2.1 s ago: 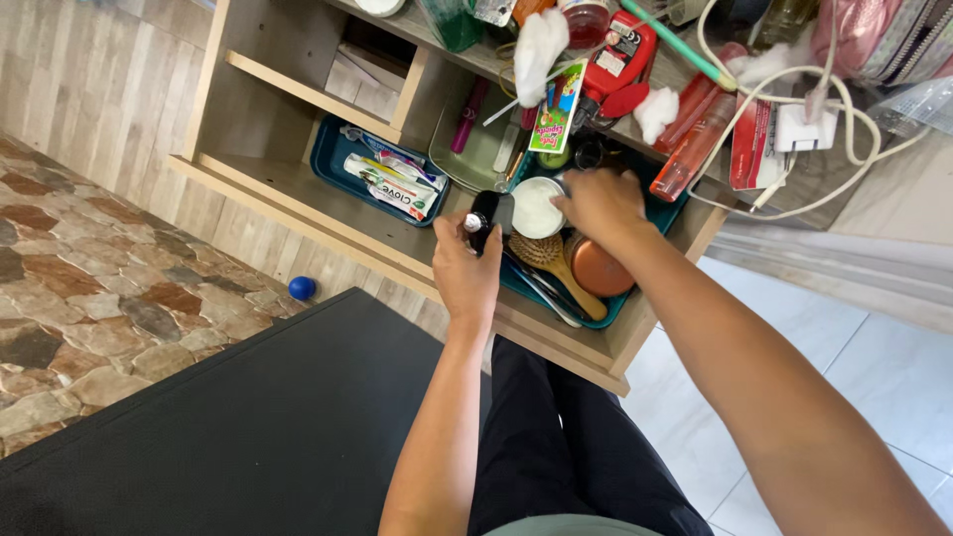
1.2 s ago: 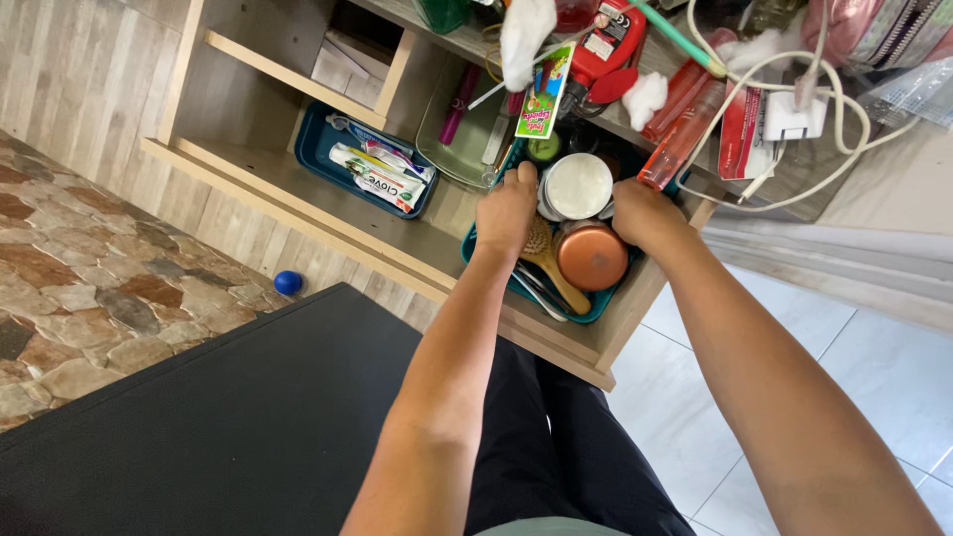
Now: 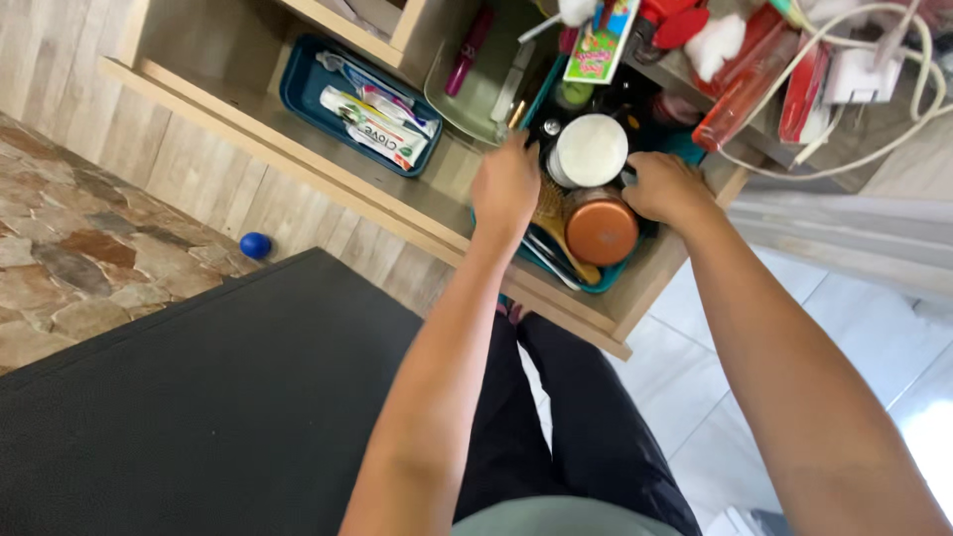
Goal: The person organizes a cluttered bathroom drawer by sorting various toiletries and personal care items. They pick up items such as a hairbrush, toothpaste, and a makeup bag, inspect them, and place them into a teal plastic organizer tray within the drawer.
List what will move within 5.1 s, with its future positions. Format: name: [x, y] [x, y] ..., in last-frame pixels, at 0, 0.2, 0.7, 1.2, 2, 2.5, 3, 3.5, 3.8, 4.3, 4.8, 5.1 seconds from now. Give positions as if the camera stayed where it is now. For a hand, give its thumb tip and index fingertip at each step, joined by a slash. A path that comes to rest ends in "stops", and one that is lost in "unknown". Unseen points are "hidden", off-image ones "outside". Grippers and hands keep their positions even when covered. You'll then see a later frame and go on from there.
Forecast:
white-lidded jar: [591, 150] [591, 150] [591, 150] [591, 150] [591, 150] [591, 150] [591, 150] [577, 164] [592, 160] [613, 153] [654, 158] [669, 141]
pale gray-blue tube: hidden [638, 189] [627, 190] [653, 200] [548, 193] [537, 186] [528, 169] [496, 179] [490, 181] [489, 184] [528, 170] [545, 180]
small gold-lidded jar: hidden hidden hidden hidden hidden hidden [614, 206] [523, 203] stops
left hand: [539, 156]/[531, 152] [576, 200]/[552, 200] [570, 140]/[549, 167] [570, 142]/[551, 150] [576, 200]/[555, 163] [562, 194]/[537, 161] [542, 185]/[512, 170] [519, 218]/[493, 152] [522, 212]/[489, 153] [522, 209]/[485, 155] [530, 204]/[501, 146] [552, 211]/[520, 154]
right hand: [631, 190]/[630, 175] [626, 174]/[625, 174] [647, 195]/[638, 191] [690, 220]/[673, 195] [631, 135]/[633, 128] [620, 152]/[636, 134] [614, 220]/[624, 168] [571, 178]/[566, 160] [556, 176]/[560, 169] [568, 187]/[569, 171] [586, 183]/[582, 185] [602, 165]/[601, 167]

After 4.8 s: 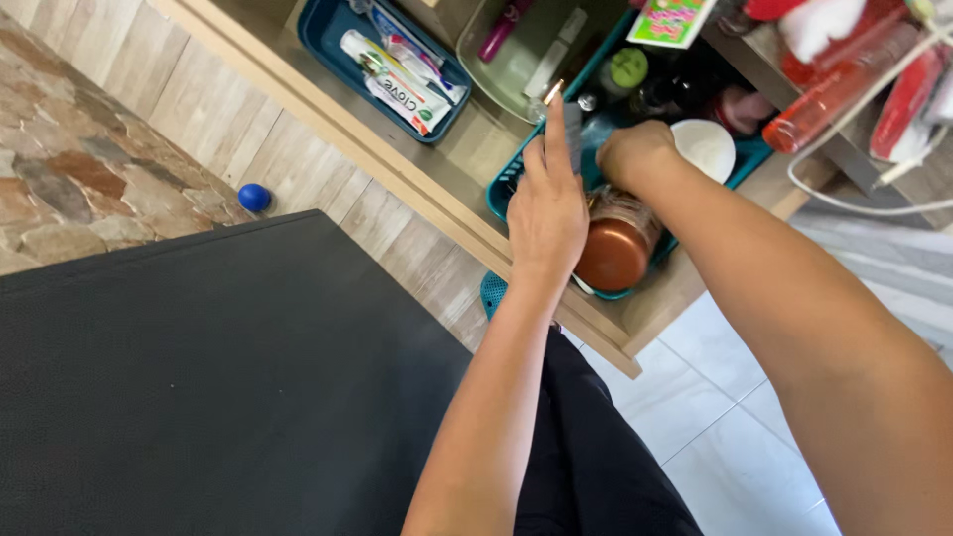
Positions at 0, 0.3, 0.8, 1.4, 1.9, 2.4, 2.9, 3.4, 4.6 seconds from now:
white-lidded jar: [700, 152] [720, 135] [709, 148] stops
copper-colored jar: [616, 244] [616, 244] [622, 256] [664, 237] [666, 220] [651, 218] [648, 212] [660, 205] [656, 221]
pale gray-blue tube: [572, 134] [591, 148] [595, 157] [620, 133] stops
dark blue deodorant: hidden hidden hidden hidden hidden hidden hidden [625, 84] [631, 169]
left hand: [567, 175]/[548, 100] [590, 185]/[568, 112] [595, 180]/[576, 139] [621, 147]/[611, 125] [617, 146]/[601, 111] [678, 57]/[664, 32] [666, 52]/[668, 36] [639, 104]/[618, 39] [600, 178]/[621, 138]
right hand: [622, 169]/[617, 172] [643, 152]/[641, 155] [591, 261]/[619, 214] [616, 269]/[657, 198] [625, 256]/[667, 175] [629, 259]/[666, 172] [626, 258]/[664, 170] [635, 253]/[676, 164] [632, 262]/[664, 177]

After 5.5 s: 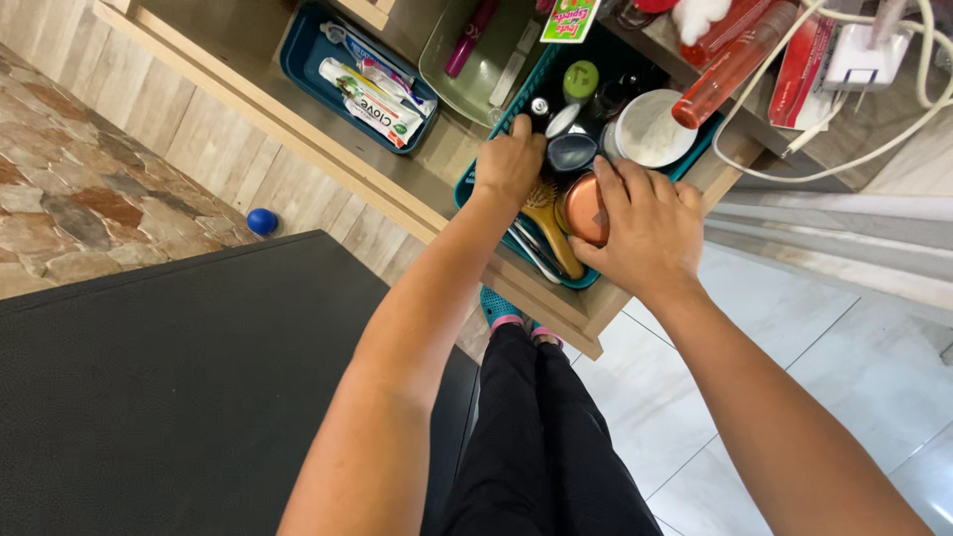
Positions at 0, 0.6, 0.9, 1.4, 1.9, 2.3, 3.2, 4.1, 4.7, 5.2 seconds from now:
small gold-lidded jar: [552, 102] [587, 77] hidden hidden hidden hidden hidden hidden hidden hidden
left hand: [527, 152]/[533, 142] [602, 77]/[575, 52] [613, 56]/[608, 47] [601, 62]/[603, 53] [575, 87]/[578, 77] [562, 142]/[573, 106] [535, 147]/[546, 96] [581, 204]/[571, 172] [611, 208]/[577, 177] [575, 156]/[563, 198]
right hand: [578, 243]/[602, 161] [581, 244]/[607, 160] [582, 245]/[609, 161] [581, 243]/[605, 160] [577, 248]/[603, 165] [577, 252]/[611, 163] [578, 258]/[609, 164] [581, 263]/[616, 159] [581, 263]/[614, 155] [589, 236]/[634, 142]

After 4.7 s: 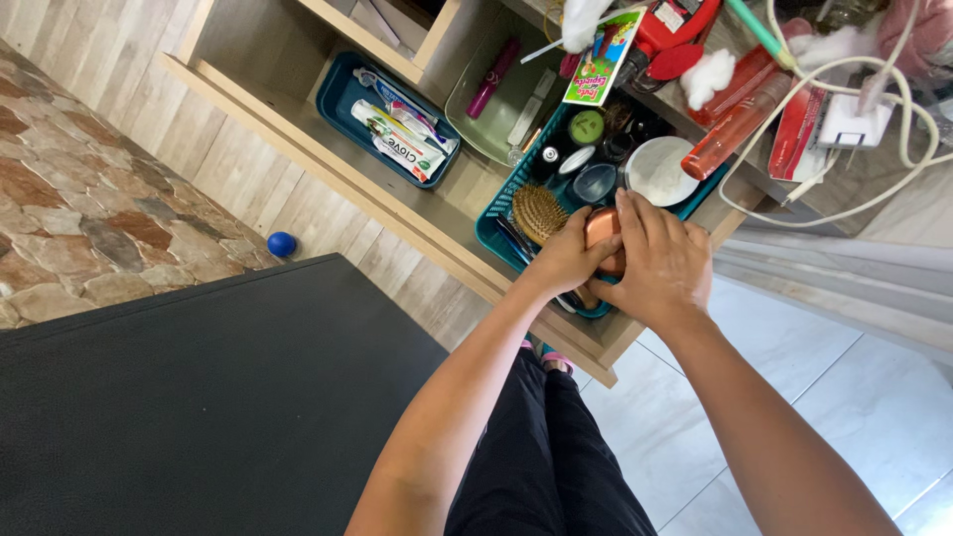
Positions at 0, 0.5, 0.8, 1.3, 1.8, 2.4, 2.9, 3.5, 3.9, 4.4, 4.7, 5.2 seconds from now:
copper-colored jar: [608, 238] [608, 241] [611, 237] [609, 234] [616, 246] [623, 240] [620, 238] [635, 229] [631, 228] [647, 211] [638, 216] [652, 197]
pink bottle: hidden hidden hidden hidden hidden [679, 135] [644, 134] [668, 180] [641, 187] [625, 195] stops
left hand: [621, 238]/[587, 208] [587, 190]/[574, 226] [554, 191]/[567, 220] [552, 206]/[614, 212] [545, 218]/[601, 219] [547, 210]/[600, 219] [554, 212]/[604, 226] [557, 206]/[615, 208] [555, 203]/[623, 209] [563, 194]/[627, 205] [559, 201]/[615, 210] [570, 200]/[622, 212]
right hand: [593, 289]/[624, 190] [601, 265]/[643, 180] [616, 250]/[649, 178] [611, 252]/[639, 189] [692, 119]/[724, 118] [697, 133]/[708, 122] [653, 192]/[664, 167] [682, 234]/[700, 210] [658, 234]/[675, 209] [649, 247]/[667, 222] [650, 250]/[668, 224] [649, 242]/[667, 216]

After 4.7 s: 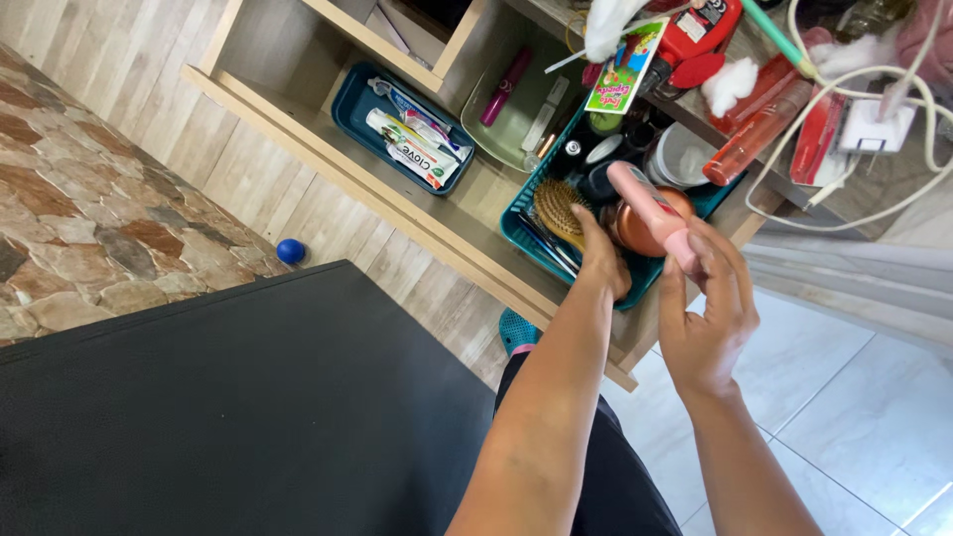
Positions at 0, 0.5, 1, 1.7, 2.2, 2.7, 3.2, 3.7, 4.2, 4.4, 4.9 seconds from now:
copper-colored jar: [652, 220] [666, 201] [609, 257] [609, 257] [609, 257] [609, 257] [609, 257] [609, 257] [609, 257] [609, 257] [618, 244]
small gold-lidded jar: hidden hidden hidden hidden hidden hidden hidden [633, 133] [642, 253] [643, 259] [654, 262]
pink bottle: [651, 211] [650, 209] [580, 208] [555, 219] [544, 207] [553, 195] [544, 180] [565, 168] hidden hidden hidden
left hand: [575, 205]/[628, 213] [584, 203]/[635, 215] [557, 222]/[562, 191] [572, 242]/[545, 203] [564, 253]/[532, 205] [548, 236]/[529, 208] [549, 215]/[523, 192] [556, 206]/[550, 165] [636, 97]/[637, 77] [640, 97]/[639, 70] [620, 280]/[586, 256]
right hand: [674, 258]/[693, 233] [674, 251]/[693, 226] [596, 272]/[608, 239] [573, 306]/[550, 288] [621, 167]/[615, 140] [606, 71]/[608, 49] [607, 71]/[614, 45] [609, 189]/[624, 141] [615, 273]/[673, 263] [619, 273]/[676, 270] [629, 284]/[678, 282]

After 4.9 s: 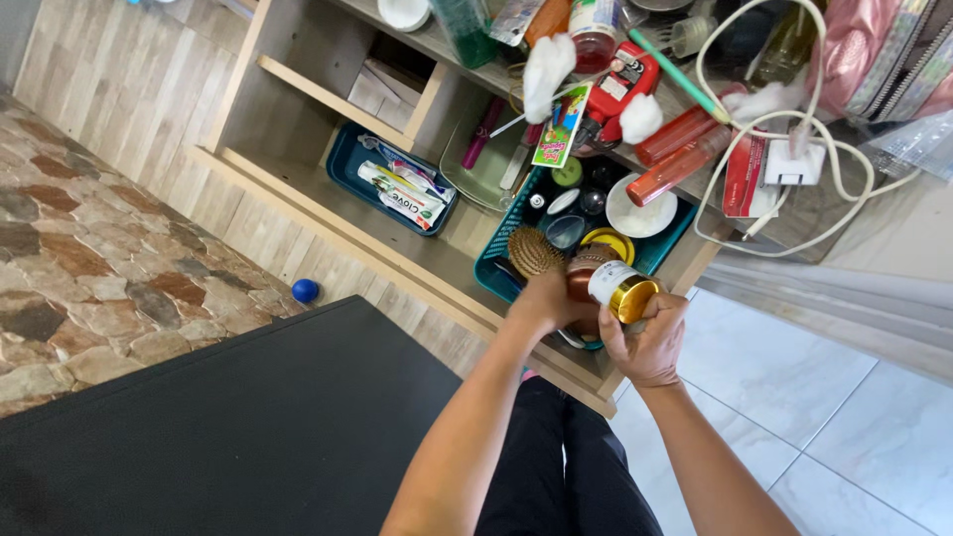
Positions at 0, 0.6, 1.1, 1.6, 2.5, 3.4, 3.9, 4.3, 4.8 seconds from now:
copper-colored jar: [590, 274] [620, 255] [633, 248] [621, 254] stops
small gold-lidded jar: [624, 290] [626, 294] [617, 298] [566, 305] [592, 287] stops
left hand: [598, 308]/[567, 285] [616, 243]/[625, 264] [601, 222]/[638, 245] [542, 279]/[535, 256] [541, 290]/[527, 274] [555, 288]/[537, 281] [561, 294]/[545, 283] [584, 298]/[578, 280] [610, 41]/[611, 25]
right hand: [601, 312]/[649, 308] [603, 317]/[653, 310] [599, 317]/[649, 311] [567, 327]/[578, 288] [563, 304]/[566, 297] [565, 322]/[583, 329] [567, 321]/[574, 310] outside outside

